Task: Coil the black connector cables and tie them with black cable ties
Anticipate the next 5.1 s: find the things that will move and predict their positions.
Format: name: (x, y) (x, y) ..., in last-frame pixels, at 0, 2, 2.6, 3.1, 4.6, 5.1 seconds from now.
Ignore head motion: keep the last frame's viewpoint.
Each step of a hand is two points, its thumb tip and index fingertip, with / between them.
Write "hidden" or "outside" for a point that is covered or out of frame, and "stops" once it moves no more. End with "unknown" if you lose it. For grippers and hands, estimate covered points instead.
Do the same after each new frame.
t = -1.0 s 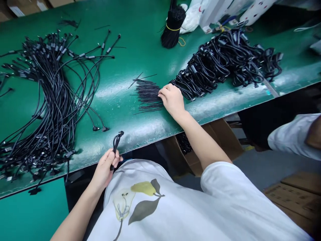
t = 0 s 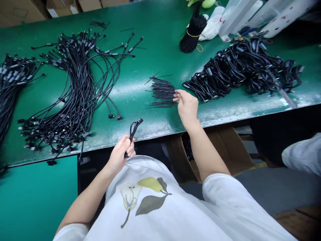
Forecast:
black connector cable: (131, 135) (112, 117) (111, 140) (125, 129) (267, 43) hidden
black cable tie: (175, 94) (114, 120) (116, 141) (123, 136) hidden hidden
left hand: (130, 138)/(134, 141) (114, 125)/(118, 117) (100, 125)/(117, 137) (123, 139)/(125, 130) (139, 140)/(140, 137) (87, 131)/(87, 125)
right hand: (179, 94)/(173, 92) (115, 127)/(117, 129) (120, 143)/(120, 145) (120, 135)/(128, 143) (248, 49)/(254, 41) unknown

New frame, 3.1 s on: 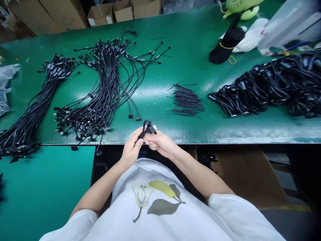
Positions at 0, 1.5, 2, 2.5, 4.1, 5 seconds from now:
black connector cable: (146, 130) outside hidden hidden hidden hidden
black connector cable: hidden hidden hidden hidden (114, 111) (130, 123)
left hand: (143, 139)/(145, 131) (156, 143)/(157, 141) (110, 125)/(110, 120) (77, 100)/(77, 101) (78, 117)/(83, 110) (125, 135)/(125, 142)
right hand: (142, 134)/(147, 143) (300, 63)/(310, 55) unknown

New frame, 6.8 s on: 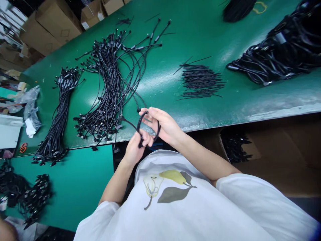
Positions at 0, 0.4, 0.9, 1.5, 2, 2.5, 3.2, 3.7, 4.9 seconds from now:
black connector cable: (146, 127) (136, 126) (157, 136) (146, 126) (145, 132) (143, 129) (134, 124) (150, 129) (150, 130)
left hand: (134, 131)/(142, 141) (131, 131)/(139, 138) (153, 140)/(157, 137) (143, 130)/(150, 139) (126, 130)/(128, 141) (132, 132)/(138, 133) (114, 127)/(120, 127) (149, 137)/(153, 140) (149, 129)/(158, 141)
right hand: (149, 109)/(146, 112) (146, 119)/(140, 120) (144, 116)/(152, 110) (150, 125)/(151, 115) (180, 128)/(180, 128) (185, 121)/(178, 123) (182, 116)/(175, 110) (153, 134)/(156, 134) (145, 109)/(145, 119)

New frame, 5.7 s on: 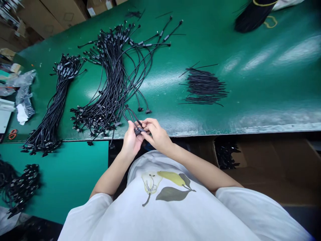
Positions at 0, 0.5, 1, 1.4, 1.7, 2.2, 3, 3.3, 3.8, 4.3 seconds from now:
black connector cable: (136, 126) (152, 118) (156, 145) (159, 144) (157, 141) (152, 123) (164, 118) (165, 120) (160, 121) (155, 117)
black cable tie: hidden hidden hidden hidden hidden hidden (166, 124) (162, 123) (155, 122) (149, 122)
left hand: (130, 119)/(141, 122) (151, 134)/(149, 138) (158, 148)/(155, 154) (159, 147)/(156, 147) (160, 143)/(158, 148) (154, 127)/(154, 132) (163, 122)/(168, 119) (155, 130)/(161, 125) (153, 129)/(154, 120) (143, 134)/(156, 137)
right hand: (143, 132)/(141, 130) (149, 139)/(140, 139) (158, 147)/(164, 149) (161, 148)/(168, 153) (162, 141)/(164, 143) (216, 86)/(209, 85) (172, 120)/(169, 123) (158, 136)/(155, 132) (156, 128)/(157, 130) (151, 121)/(155, 126)

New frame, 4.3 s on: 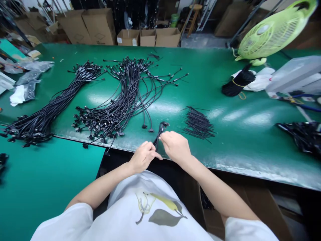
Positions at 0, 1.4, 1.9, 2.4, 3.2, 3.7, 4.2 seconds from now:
black connector cable: (159, 137) (176, 144) (219, 144) (270, 140) stops
black connector cable: hidden hidden hidden hidden (133, 98) (135, 108) (154, 103)
left hand: (153, 148)/(159, 155) (172, 158)/(175, 145) (165, 152)/(169, 143) (118, 130)/(118, 126) (88, 151)/(89, 155) (121, 138)/(120, 140) (111, 128)/(111, 139)
right hand: (159, 138)/(160, 144) (172, 144)/(167, 143) (218, 136)/(212, 146) (223, 130)/(208, 131) (171, 55)/(162, 61) (171, 148)/(172, 150) unknown

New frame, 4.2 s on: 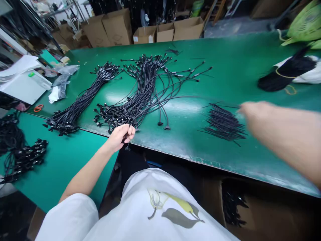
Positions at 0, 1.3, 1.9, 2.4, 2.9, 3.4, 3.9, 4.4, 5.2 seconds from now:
black connector cable: (173, 98) (167, 135) (163, 140) (168, 144) (175, 147) (174, 156) (174, 160) (171, 164) (181, 161)
left hand: (129, 123)/(129, 133) (165, 141)/(167, 146) (154, 132)/(154, 143) (174, 152)/(173, 158) (181, 156)/(180, 163) (181, 164)/(177, 164) (178, 161)/(171, 168) (180, 158)/(180, 168) (186, 161)/(183, 167)

